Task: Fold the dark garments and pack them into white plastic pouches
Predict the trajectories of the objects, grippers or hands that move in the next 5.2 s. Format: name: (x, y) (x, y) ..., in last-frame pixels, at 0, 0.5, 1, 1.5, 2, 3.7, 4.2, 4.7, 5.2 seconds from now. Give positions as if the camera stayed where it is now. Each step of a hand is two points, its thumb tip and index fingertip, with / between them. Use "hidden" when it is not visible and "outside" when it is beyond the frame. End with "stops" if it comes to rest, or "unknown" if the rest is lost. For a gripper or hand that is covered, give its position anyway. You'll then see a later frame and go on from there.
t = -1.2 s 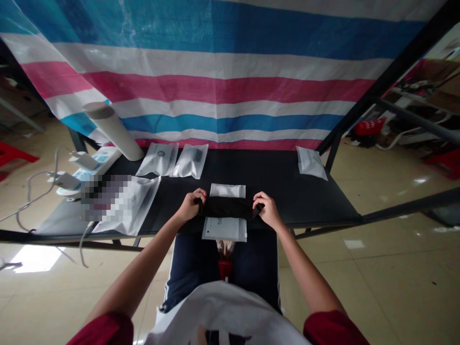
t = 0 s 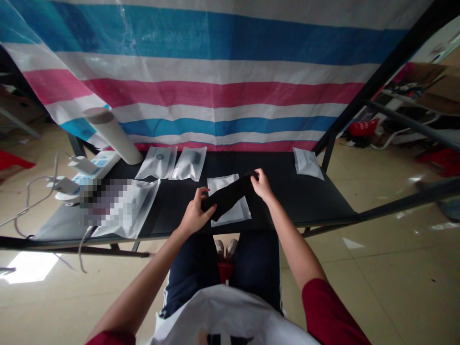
dark garment: (229, 196) (230, 207) (228, 205) (233, 200) (230, 196) (259, 195) (243, 204) (241, 206) hidden
white plastic pouch: (229, 203) (229, 203) (229, 203) (229, 203) (229, 203) (225, 204) (223, 194) (222, 206) (224, 216)
left hand: (215, 207)/(210, 194) (234, 245)/(232, 222) (224, 237)/(230, 226) (231, 205)/(228, 197) (225, 207)/(224, 196) (246, 217)/(240, 215) (233, 202)/(233, 210) (238, 207)/(240, 215) (241, 211)/(241, 215)
right hand: (251, 177)/(250, 174) (222, 185)/(221, 181) (240, 182)/(239, 177) (235, 221)/(229, 209) (233, 207)/(231, 201) (265, 191)/(260, 193) (241, 205)/(239, 201) (235, 201)/(241, 204) (233, 207)/(238, 205)

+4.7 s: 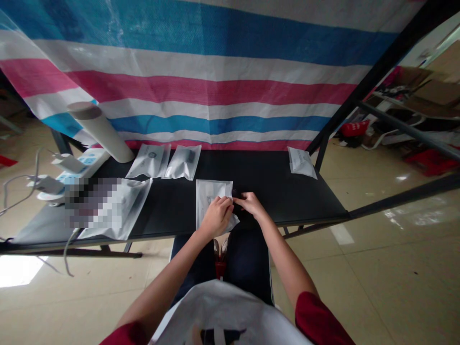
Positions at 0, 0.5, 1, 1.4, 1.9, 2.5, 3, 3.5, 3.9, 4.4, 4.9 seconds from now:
white plastic pouch: (214, 205) (217, 215) (216, 203) (218, 198) (219, 202) (221, 202) (219, 201) (224, 210) (230, 206) (260, 175) (276, 161)
left hand: (233, 206)/(234, 213) (236, 209)/(235, 214) (234, 208)/(237, 207) (233, 207)/(234, 206) (234, 215)/(231, 199) (230, 211)/(229, 194) (236, 225)/(238, 222) (241, 231)/(245, 233) (242, 230)/(246, 231) (224, 232)/(227, 226) (147, 215)/(146, 203)
right hand: (230, 199)/(236, 202) (228, 205)/(233, 203) (226, 192)/(224, 192) (226, 190)/(223, 189) (228, 201)/(230, 202) (232, 199)/(229, 201) (234, 225)/(243, 220) (236, 198)/(247, 199) (239, 192)/(241, 193) (273, 176)/(273, 176) (284, 165)/(291, 159)

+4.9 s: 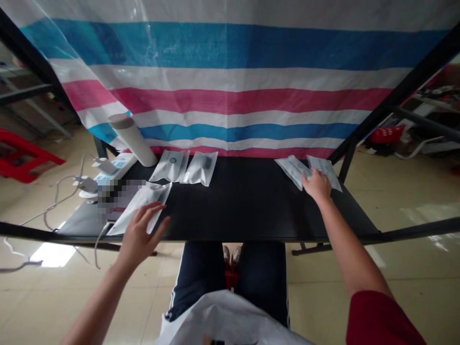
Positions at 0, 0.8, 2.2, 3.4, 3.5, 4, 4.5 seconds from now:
white plastic pouch: (142, 205) (227, 226) (232, 215) (240, 218) (240, 219) (241, 228) (241, 228)
dark garment: hidden hidden hidden (269, 208) (272, 207) (244, 211) (239, 209)
left hand: (168, 220)/(167, 208) (235, 231)/(235, 212) (241, 188)/(242, 190) (241, 219)/(240, 201) (240, 218)/(241, 202) (229, 207)/(229, 195) (216, 211)/(212, 197)
right hand: (304, 175)/(312, 169) (250, 199)/(249, 197) (248, 237)/(246, 243) (270, 209)/(269, 205) (274, 206)/(273, 204) (260, 206)/(263, 201) (269, 207)/(271, 205)

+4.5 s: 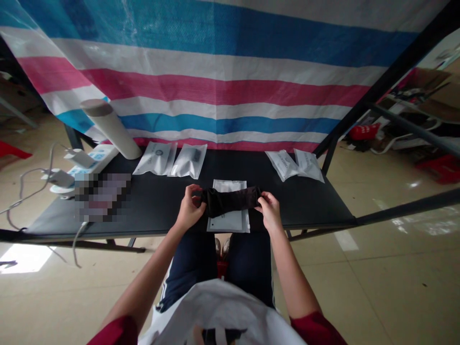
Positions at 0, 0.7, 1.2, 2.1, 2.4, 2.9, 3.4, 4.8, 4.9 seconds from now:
dark garment: (229, 200) (230, 195) (233, 199) (223, 205) (221, 206) (220, 202) stops
left hand: (205, 203)/(201, 189) (209, 200)/(210, 196) (203, 193)/(209, 198) (180, 210)/(178, 209) (211, 219)/(204, 200) (212, 214)/(206, 188) (214, 210)/(206, 187) (208, 205)/(204, 191) (208, 205)/(204, 191)
right hand: (257, 197)/(260, 196) (251, 203)/(253, 199) (270, 191)/(264, 194) (258, 194)/(256, 200) (249, 199)/(246, 198) (235, 214)/(245, 189) (237, 208)/(245, 187) (241, 206)/(245, 190) (241, 206)/(245, 190)

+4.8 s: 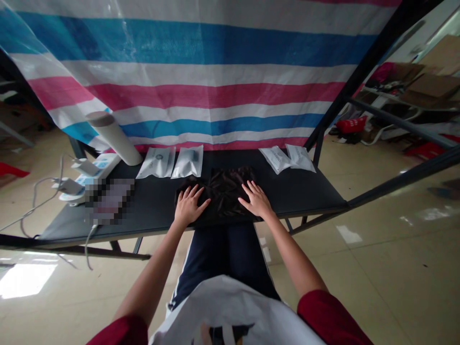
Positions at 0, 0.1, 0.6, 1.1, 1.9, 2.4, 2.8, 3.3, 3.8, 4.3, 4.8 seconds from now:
dark garment: (220, 196) (220, 196) (220, 196) (220, 196) (220, 196) (218, 195) (218, 196) (230, 191) (231, 194) (231, 204) (229, 193)
left hand: (209, 200)/(204, 188) (209, 200)/(204, 188) (207, 199)/(203, 189) (206, 198)/(202, 189) (205, 198)/(202, 190) (190, 192)/(190, 192) (183, 196)/(174, 194) (210, 181)/(206, 181) (222, 225)/(223, 204) (204, 231)/(214, 223) (208, 197)/(202, 194)

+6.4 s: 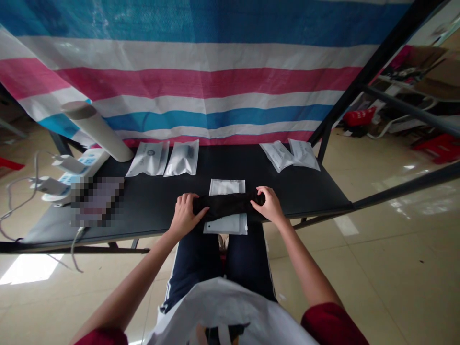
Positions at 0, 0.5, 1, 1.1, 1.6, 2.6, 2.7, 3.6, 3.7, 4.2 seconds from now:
white plastic pouch: (227, 214) (227, 214) (227, 214) (227, 214) (227, 214) (227, 214) (227, 214) (220, 204) (219, 204) (217, 196)
dark garment: (228, 204) (228, 195) (230, 207) (230, 205) (229, 203) (228, 192) (228, 191) (240, 186) (254, 185) (242, 202)
left hand: (206, 208)/(200, 200) (211, 205)/(205, 199) (239, 241)/(234, 227) (233, 245)/(231, 224) (217, 234)/(231, 220) (223, 205)/(218, 194) (221, 206)/(216, 195) (248, 213)/(240, 213) (243, 211)/(236, 212) (229, 199)/(230, 205)
right hand: (253, 201)/(255, 196) (254, 180)/(252, 175) (222, 177)/(223, 174) (222, 177)/(224, 171) (242, 239)/(229, 216) (230, 213)/(221, 202) (229, 204)/(222, 195) (243, 187)/(240, 186) (257, 182)/(248, 183) (243, 199)/(241, 199)

